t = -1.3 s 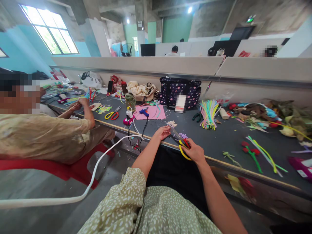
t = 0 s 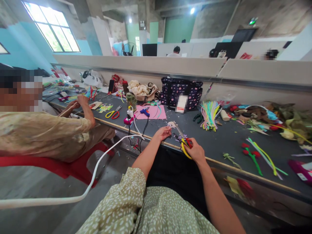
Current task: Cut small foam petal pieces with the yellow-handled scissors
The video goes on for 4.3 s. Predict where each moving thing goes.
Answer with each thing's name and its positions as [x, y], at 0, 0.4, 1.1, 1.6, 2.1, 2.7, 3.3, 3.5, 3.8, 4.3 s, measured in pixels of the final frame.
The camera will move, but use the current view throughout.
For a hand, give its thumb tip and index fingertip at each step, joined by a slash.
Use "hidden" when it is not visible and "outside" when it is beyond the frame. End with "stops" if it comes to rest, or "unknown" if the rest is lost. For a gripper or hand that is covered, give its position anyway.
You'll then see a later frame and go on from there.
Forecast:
left hand: [172, 128]/[170, 128] [162, 125]/[162, 124] [161, 125]/[161, 125] [171, 123]/[169, 123] [163, 120]/[164, 121] [177, 136]/[173, 135] [170, 128]/[168, 128] [170, 128]/[168, 126] [169, 127]/[166, 127] [167, 127]/[165, 125]

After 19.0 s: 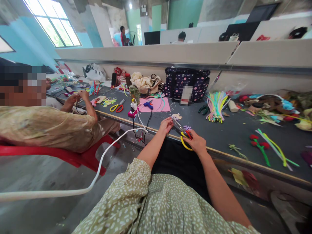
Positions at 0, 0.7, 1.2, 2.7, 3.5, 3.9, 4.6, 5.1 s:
scissors with yellow and red handles: [182, 134] [183, 133] [182, 129] [190, 130] [190, 130] [190, 130] [202, 127] [196, 128]
left hand: [173, 119]/[172, 118] [173, 119]/[171, 118] [176, 124]/[176, 117] [159, 117]/[160, 116] [176, 128]/[174, 127] [176, 116]/[175, 117] [179, 126]/[179, 126] [181, 127]/[180, 127]
right hand: [183, 137]/[187, 133] [184, 136]/[188, 133] [182, 132]/[187, 127] [190, 134]/[194, 131] [190, 134]/[193, 131] [190, 134]/[193, 131] [199, 130]/[200, 128] [195, 131]/[197, 128]

